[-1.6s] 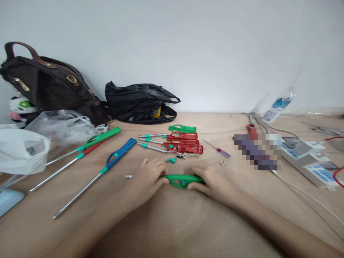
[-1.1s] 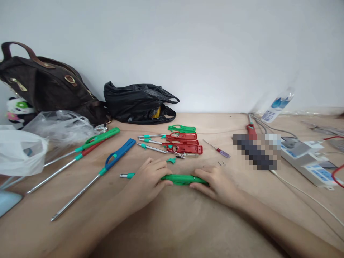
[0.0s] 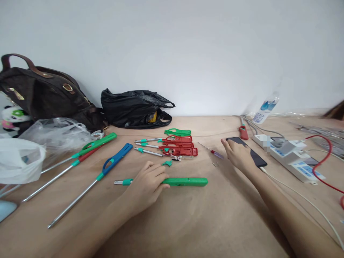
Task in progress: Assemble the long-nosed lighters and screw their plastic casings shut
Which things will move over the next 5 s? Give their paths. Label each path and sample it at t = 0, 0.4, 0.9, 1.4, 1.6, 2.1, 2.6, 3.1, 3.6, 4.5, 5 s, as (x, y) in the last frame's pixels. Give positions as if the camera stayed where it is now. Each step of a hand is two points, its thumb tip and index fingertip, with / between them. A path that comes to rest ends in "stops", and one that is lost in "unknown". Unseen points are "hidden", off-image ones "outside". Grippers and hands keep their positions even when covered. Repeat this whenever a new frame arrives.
green long-nosed lighter: (168, 182) (169, 185) (173, 186) (174, 179) (174, 180) (171, 189) (172, 190) (173, 189) (172, 186) (172, 182) (170, 194)
left hand: (169, 181)/(167, 184) (172, 183)/(169, 186) (173, 184)/(171, 188) (153, 177)/(153, 172) (145, 177)/(140, 185) (171, 188)/(160, 197) (169, 190)/(162, 199) (168, 191)/(164, 199) (172, 186)/(168, 192) (170, 184)/(175, 174) (161, 191)/(185, 182)
right hand: (222, 141)/(223, 150) (180, 191)/(185, 189) (178, 189)/(184, 192) (181, 184)/(190, 184) (181, 183)/(190, 185) (179, 191)/(187, 192) (177, 192)/(186, 194) (177, 192)/(185, 195) (177, 189)/(186, 190) (219, 158)/(215, 162) (216, 158)/(213, 164)

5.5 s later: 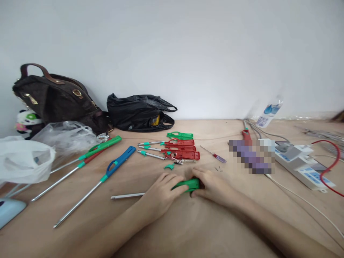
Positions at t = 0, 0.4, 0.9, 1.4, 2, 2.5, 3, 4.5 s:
green long-nosed lighter: (173, 188) (173, 187) (159, 181) (158, 182) (156, 186) stops
small purple-handled screwdriver: (216, 156) (216, 156) (216, 156) (216, 156) (216, 156) (216, 156) (216, 156) (206, 162)
left hand: (180, 193)/(188, 190) (183, 188)/(190, 180) (189, 183)/(191, 184) stops
right hand: (192, 194)/(191, 185) (193, 179)/(191, 181) (200, 168)/(197, 171) (220, 164)/(220, 168) (196, 172)/(196, 176) (194, 177)/(196, 181) (193, 179)/(195, 181) (213, 152)/(214, 152)

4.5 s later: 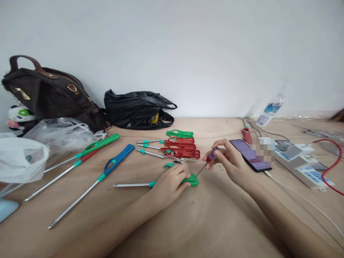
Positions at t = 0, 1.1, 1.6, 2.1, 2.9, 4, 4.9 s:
small purple-handled screwdriver: (207, 161) (202, 163) (191, 158) (195, 155) (199, 155) (199, 164) (201, 166)
right hand: (215, 150)/(215, 150) (205, 156)/(204, 156) (190, 153)/(188, 151) (191, 150)/(193, 147) (196, 147)/(202, 146) (196, 157)/(195, 161) (197, 159)/(202, 162)

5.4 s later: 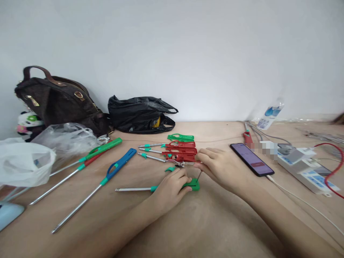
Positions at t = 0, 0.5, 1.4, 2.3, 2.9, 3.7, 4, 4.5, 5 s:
right hand: (197, 161)/(199, 166) (197, 159)/(199, 172) (201, 159)/(198, 171) (201, 163)/(206, 165) (200, 167)/(201, 169) (202, 161)/(203, 165) (206, 162)/(203, 166) (202, 164)/(203, 168) (203, 161)/(204, 165)

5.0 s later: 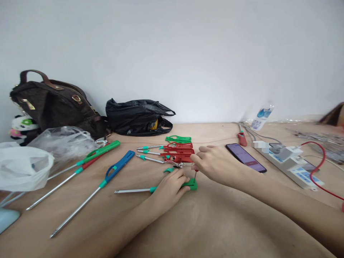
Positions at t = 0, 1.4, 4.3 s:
green long-nosed lighter: (155, 189) (154, 201) (102, 194)
small purple-handled screwdriver: (196, 170) (194, 173) (219, 158)
right hand: (200, 161)/(201, 165) (196, 165)/(197, 168) (188, 164)/(186, 157)

